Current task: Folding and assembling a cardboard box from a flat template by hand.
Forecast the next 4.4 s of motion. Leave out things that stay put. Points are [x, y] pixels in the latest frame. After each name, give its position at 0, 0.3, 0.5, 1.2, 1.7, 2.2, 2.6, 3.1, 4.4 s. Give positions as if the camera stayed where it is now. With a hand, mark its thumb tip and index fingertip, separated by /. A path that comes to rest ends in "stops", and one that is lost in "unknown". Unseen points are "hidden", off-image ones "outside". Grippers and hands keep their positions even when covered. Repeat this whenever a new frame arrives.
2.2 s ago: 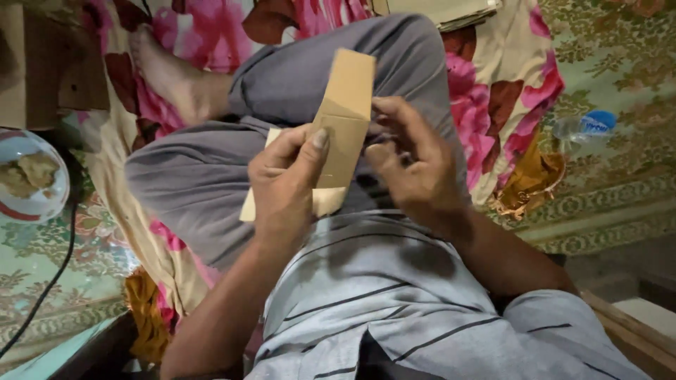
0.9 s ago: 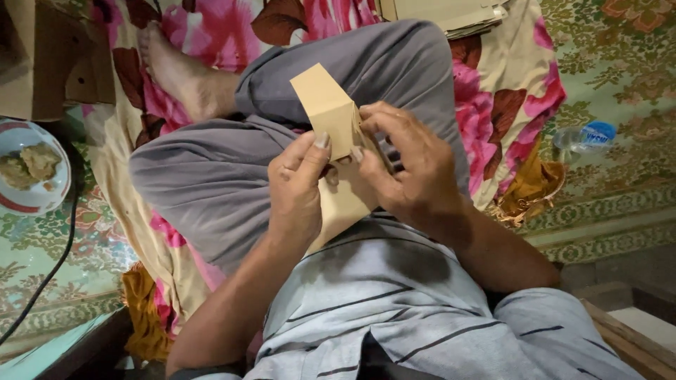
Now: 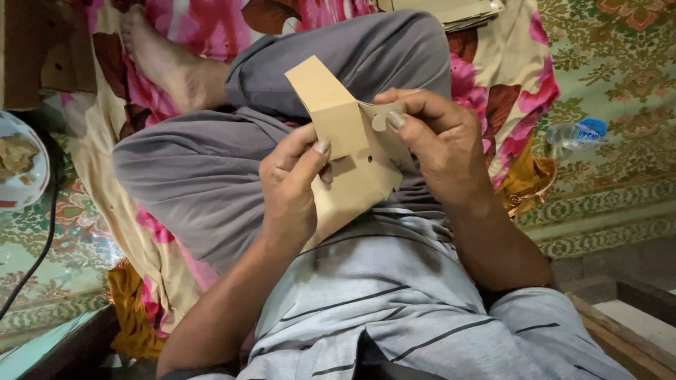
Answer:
left hand: [325, 142]/[331, 126] [331, 149]/[332, 133] [336, 150]/[337, 139] [331, 148]/[328, 142] [337, 148]/[340, 138] [334, 148]/[339, 153] [343, 151]/[345, 166] [323, 156]/[328, 149] [397, 185]/[394, 175]
right hand: [389, 117]/[386, 118] [383, 119]/[383, 117] [379, 128]/[382, 127] [373, 131]/[372, 132] [363, 142]/[364, 142] [357, 146]/[360, 143] [367, 153]/[366, 149] [377, 151]/[379, 146] [472, 83]/[471, 76]

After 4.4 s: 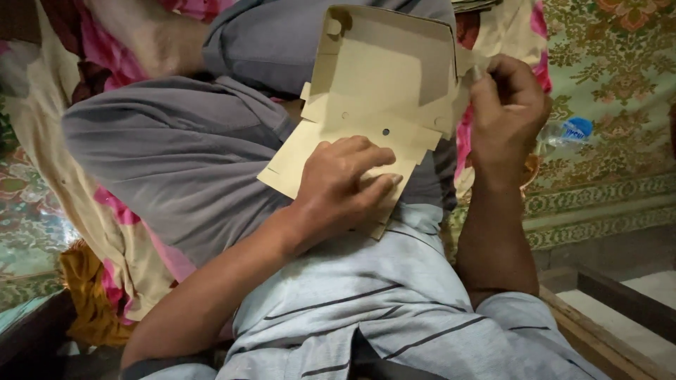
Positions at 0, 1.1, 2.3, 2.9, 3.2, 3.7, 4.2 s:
left hand: [394, 177]/[390, 166] [317, 185]/[319, 156] [274, 145]/[282, 151] [282, 156]/[285, 160] [291, 164]/[294, 167] [295, 166]/[295, 166] [300, 173]/[280, 148]
right hand: [478, 72]/[479, 64] [383, 202]/[382, 203] [359, 157]/[353, 169] [338, 131]/[332, 129] [332, 136]/[335, 138] [341, 145]/[334, 144] [333, 139]/[332, 138]

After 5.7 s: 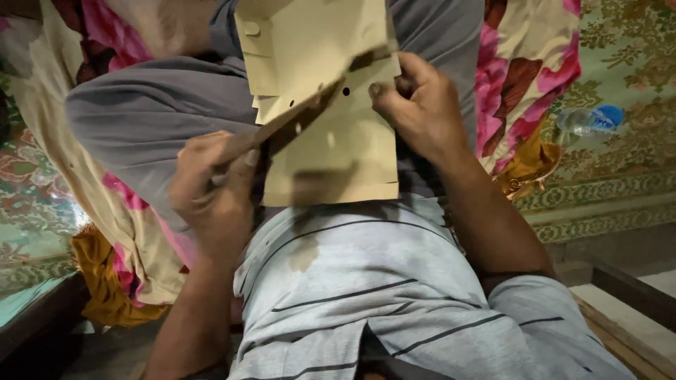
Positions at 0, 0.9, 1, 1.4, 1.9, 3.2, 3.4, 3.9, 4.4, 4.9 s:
left hand: [251, 149]/[246, 147] [222, 156]/[219, 150] [239, 163]/[235, 154] [285, 176]/[280, 173] [279, 175]/[271, 167] [239, 134]/[237, 111] [301, 101]/[299, 112] [341, 131]/[308, 103] [327, 125]/[311, 130] [267, 115]/[282, 166]
right hand: [376, 89]/[378, 68] [391, 85]/[387, 84] [396, 77]/[399, 57] [405, 23]/[411, 30] [395, 0]/outside [365, 2]/[358, 12] [351, 36]/[354, 56] [335, 60]/[337, 54] [329, 78]/[330, 76] [345, 61]/[343, 65]

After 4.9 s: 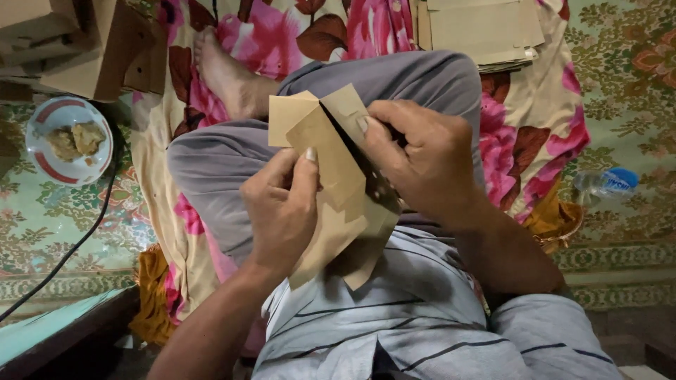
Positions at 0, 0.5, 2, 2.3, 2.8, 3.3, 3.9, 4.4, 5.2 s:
left hand: [308, 151]/[316, 187] [314, 154]/[320, 168] [376, 151]/[386, 127] [389, 156]/[390, 146] [392, 166]/[379, 180] [363, 171]/[347, 192] [392, 178]/[385, 186] [431, 217]/[425, 216] [356, 168]/[358, 173]
right hand: [361, 116]/[360, 119] [378, 113]/[374, 111] [404, 125]/[387, 113] [402, 113]/[402, 118] [409, 102]/[405, 100] [413, 81]/[411, 82] [423, 112]/[410, 99] [437, 84]/[428, 69] [448, 86]/[441, 84]

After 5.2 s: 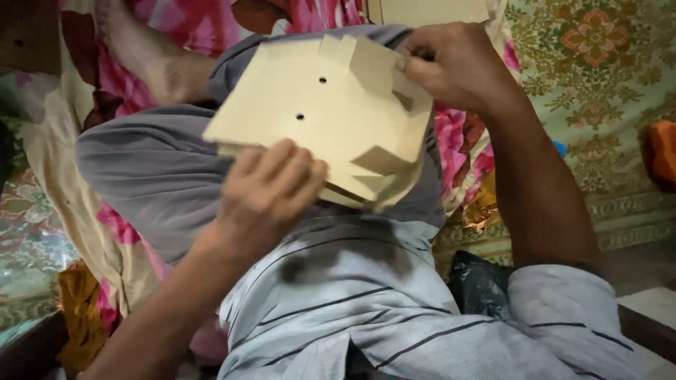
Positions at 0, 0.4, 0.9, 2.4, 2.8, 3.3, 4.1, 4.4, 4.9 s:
left hand: [315, 158]/[318, 163] [265, 154]/[274, 167] [239, 157]/[241, 156] [321, 177]/[325, 180] [295, 186]/[300, 188] [279, 192]/[282, 193] [278, 192]/[280, 191] [293, 201]/[295, 199] [274, 146]/[283, 161]
right hand: [405, 62]/[398, 60] [377, 112]/[386, 121] [371, 104]/[391, 120] [369, 129]/[361, 135] [358, 130]/[349, 128] [334, 117]/[330, 120] [337, 115]/[323, 115] [325, 111]/[336, 125] [319, 112]/[309, 108]

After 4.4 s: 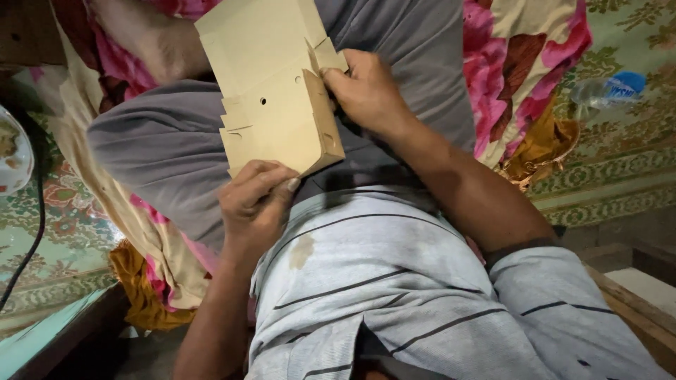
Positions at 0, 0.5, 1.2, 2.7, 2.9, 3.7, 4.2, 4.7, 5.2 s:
left hand: [296, 179]/[297, 177] [259, 123]/[275, 138] [252, 95]/[263, 128] [171, 96]/[183, 122] [182, 85]/[202, 108] [225, 105]/[236, 137] [233, 116]/[234, 160] [283, 109]/[290, 147] [296, 111]/[297, 146]
right hand: [327, 70]/[341, 86] [310, 75]/[299, 72] [284, 108]/[276, 97] [272, 191]/[272, 130] [261, 195]/[273, 116] [259, 125]/[260, 91] [262, 169]/[253, 110] [310, 154]/[299, 101] [319, 142]/[309, 110]

